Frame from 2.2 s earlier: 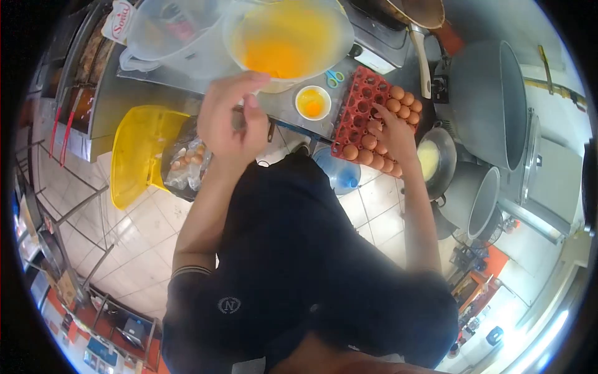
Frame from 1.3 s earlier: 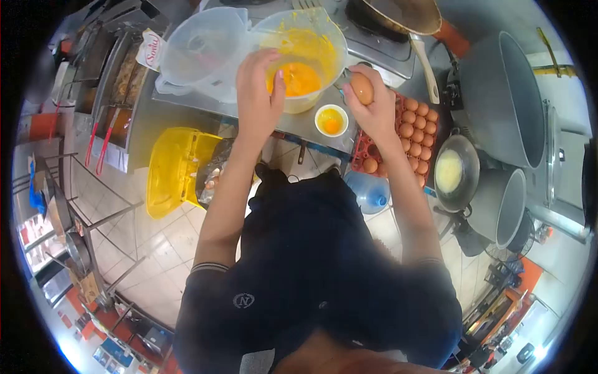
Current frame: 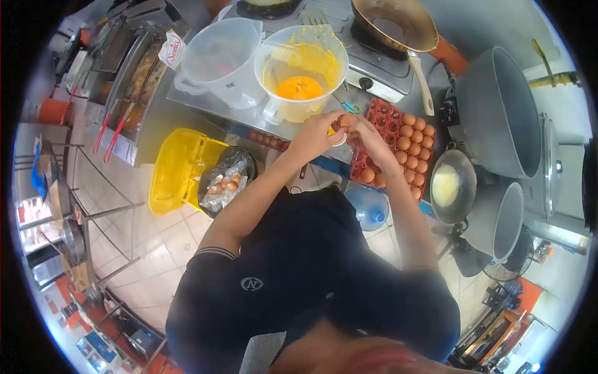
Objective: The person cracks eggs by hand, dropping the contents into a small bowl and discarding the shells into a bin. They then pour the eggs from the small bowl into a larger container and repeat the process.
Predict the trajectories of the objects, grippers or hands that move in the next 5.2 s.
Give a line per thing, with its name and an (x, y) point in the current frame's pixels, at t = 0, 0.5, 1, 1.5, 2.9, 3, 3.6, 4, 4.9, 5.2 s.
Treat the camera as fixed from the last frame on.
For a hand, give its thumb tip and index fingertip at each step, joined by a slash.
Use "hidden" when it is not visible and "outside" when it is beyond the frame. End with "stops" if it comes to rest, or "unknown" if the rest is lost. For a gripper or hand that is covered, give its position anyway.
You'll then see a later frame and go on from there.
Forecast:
brown egg: (348, 122) (333, 124) (346, 122) hidden hidden hidden hidden hidden hidden hidden
brown egg: (368, 175) (368, 175) (368, 175) (368, 175) (339, 87) (332, 91) (347, 115) (336, 127) hidden hidden
left hand: (344, 131)/(347, 113) (331, 133)/(331, 115) (335, 137)/(339, 114) (288, 143)/(293, 122) (284, 87)/(288, 68) (284, 87)/(288, 70) (340, 126)/(340, 107) (334, 135)/(334, 116) (312, 139)/(323, 120) (253, 112)/(252, 94)
right hand: (352, 116)/(345, 121) (335, 132)/(333, 116) (345, 126)/(343, 118) (264, 160)/(252, 141) (323, 85)/(332, 70) (320, 92)/(327, 78) (348, 101)/(346, 109) (335, 132)/(331, 129) (290, 154)/(265, 149) (327, 148)/(332, 120)

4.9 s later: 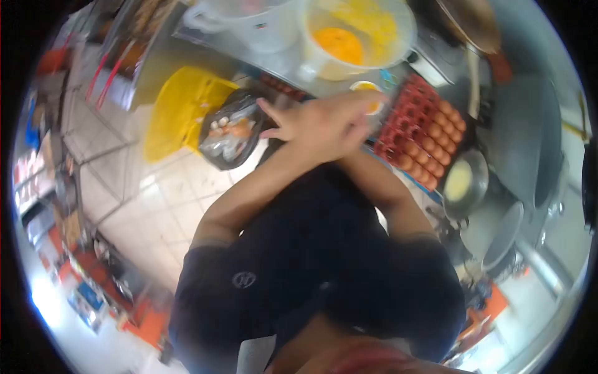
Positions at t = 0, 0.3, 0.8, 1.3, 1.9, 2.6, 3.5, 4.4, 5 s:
small white bowl: (367, 95) (367, 97) (380, 96) (436, 39) (402, 4) (362, 93) stops
brown egg: (446, 107) (446, 107) (446, 107) (446, 107) (446, 107) (446, 107) (429, 106) (407, 79) (372, 88)
left hand: (359, 115)/(380, 98) (293, 67)/(299, 44) (326, 39)/(338, 19) (327, 39)/(336, 21) (325, 40)/(332, 19) (324, 40)/(331, 18) (322, 40)/(329, 17) (377, 105)/(391, 84) (368, 100)/(372, 78)
right hand: (322, 120)/(294, 110) (360, 117)/(371, 87) (370, 111)/(388, 82) (429, 65)/(446, 18) (398, 29)/outside (406, 105)/(421, 91) (425, 102)/(428, 91) (416, 72)/(407, 74) (371, 96)/(372, 84)

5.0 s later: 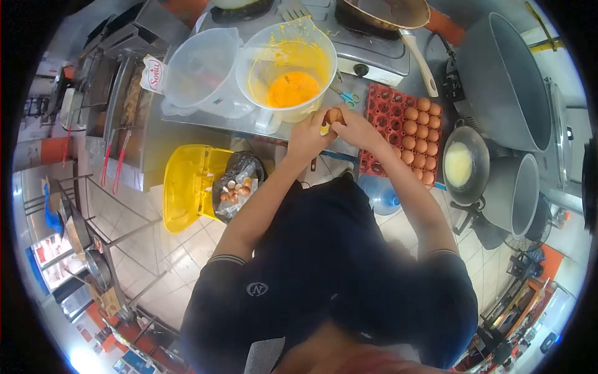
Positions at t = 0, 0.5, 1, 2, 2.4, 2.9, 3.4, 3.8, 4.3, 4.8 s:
brown egg: (411, 113) (411, 113) (411, 113) (411, 113) (412, 114) (417, 109) (334, 84) (359, 89) (339, 115) (333, 115)
left hand: (332, 128)/(328, 107) (330, 129)/(331, 109) (306, 152)/(310, 130) (281, 116)/(280, 99) (269, 103)/(269, 89) (269, 94)/(271, 82) (276, 97)/(277, 83) (298, 125)/(302, 117) (332, 124)/(328, 102) (333, 123)/(327, 103)
right hand: (332, 124)/(331, 112) (340, 125)/(338, 108) (268, 183)/(254, 168) (408, 117)/(411, 98) (409, 108)/(413, 93) (414, 110)/(414, 97) (319, 83)/(326, 67) (341, 86)/(344, 76) (338, 99)/(338, 115) (333, 101)/(332, 118)

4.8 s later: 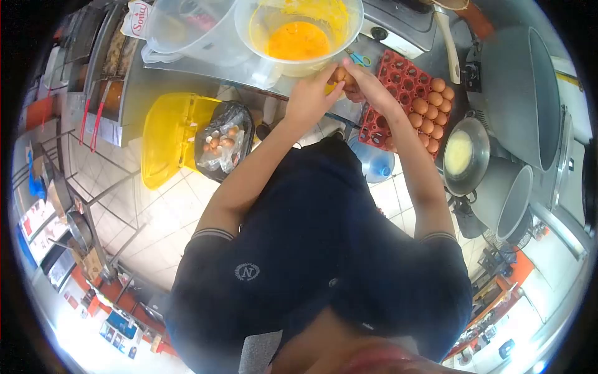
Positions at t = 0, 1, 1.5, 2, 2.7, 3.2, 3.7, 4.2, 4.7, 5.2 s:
brown egg: (343, 76) (340, 76) (347, 75) (330, 83) (326, 85) (328, 85) (340, 73) (277, 109) hidden hidden
left hand: (341, 85)/(337, 62) (338, 83)/(336, 71) (325, 88)/(322, 71) (312, 84)/(309, 77) (301, 94)/(298, 85) (303, 94)/(302, 88) (297, 95)/(295, 86) (242, 117)/(236, 108) (201, 151)/(192, 148) (219, 83)/(211, 68)
right hand: (345, 61)/(340, 79) (337, 77)/(336, 72) (342, 82)/(343, 69) (352, 81)/(344, 73) (333, 93)/(332, 78) (331, 90)/(331, 77) (339, 80)/(345, 66) (276, 123)/(277, 98) (222, 131)/(210, 118) (332, 105)/(340, 67)

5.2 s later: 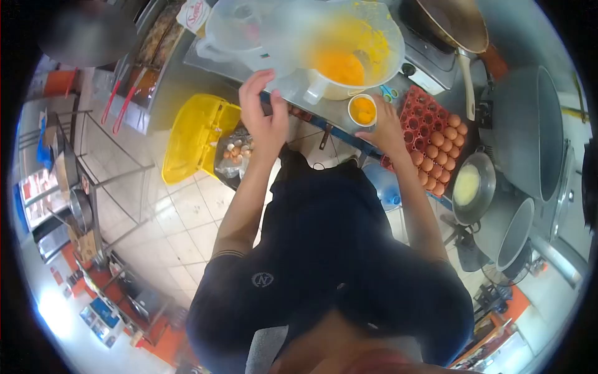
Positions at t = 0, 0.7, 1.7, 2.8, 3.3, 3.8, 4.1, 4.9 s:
small white bowl: (363, 110) (433, 78) (427, 66) (367, 118) stops
brown egg: (454, 121) hidden hidden (453, 120) (425, 126) (398, 77) (386, 75) (377, 114)
left hand: (275, 91)/(272, 75) (323, 72)/(324, 48) (419, 215)/(444, 198) (339, 58)/(339, 35) (341, 59)/(340, 37) (340, 60)/(338, 38) (341, 64)/(340, 43) (374, 126)/(375, 105)
right hand: (361, 129)/(373, 96) (428, 100)/(444, 59) (393, 78)/(417, 48) (451, 122)/(460, 103) (417, 123)/(422, 113) (384, 71)/(398, 58) (376, 75)/(387, 63) (377, 121)/(372, 111)

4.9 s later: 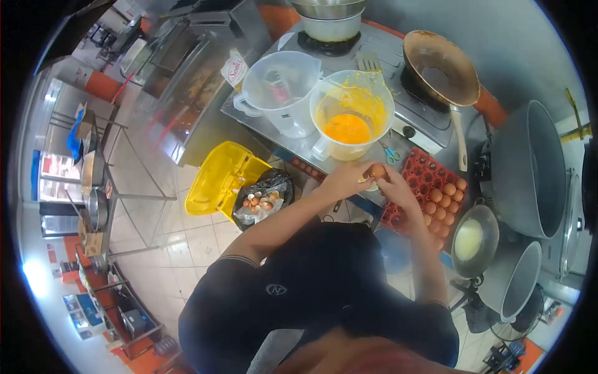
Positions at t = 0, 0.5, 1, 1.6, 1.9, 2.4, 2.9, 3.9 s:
brown egg: (377, 172) (369, 166) (320, 176) hidden hidden hidden hidden hidden
brown egg: (435, 195) (435, 195) (435, 195) (435, 195) (435, 193) (436, 184) (385, 136) (397, 142)
left hand: (372, 182)/(374, 163) (362, 174)/(365, 155) (360, 195)/(368, 172) (307, 153)/(309, 141) (326, 141)/(330, 131) (333, 129)/(337, 113) (331, 131)/(334, 113) (364, 172)/(369, 150)
right hand: (375, 178)/(373, 170) (371, 177)/(371, 162) (323, 185)/(321, 169) (434, 196)/(438, 175) (435, 201)/(439, 177) (428, 186)/(435, 172) (373, 137)/(380, 122) (392, 139)/(396, 136)

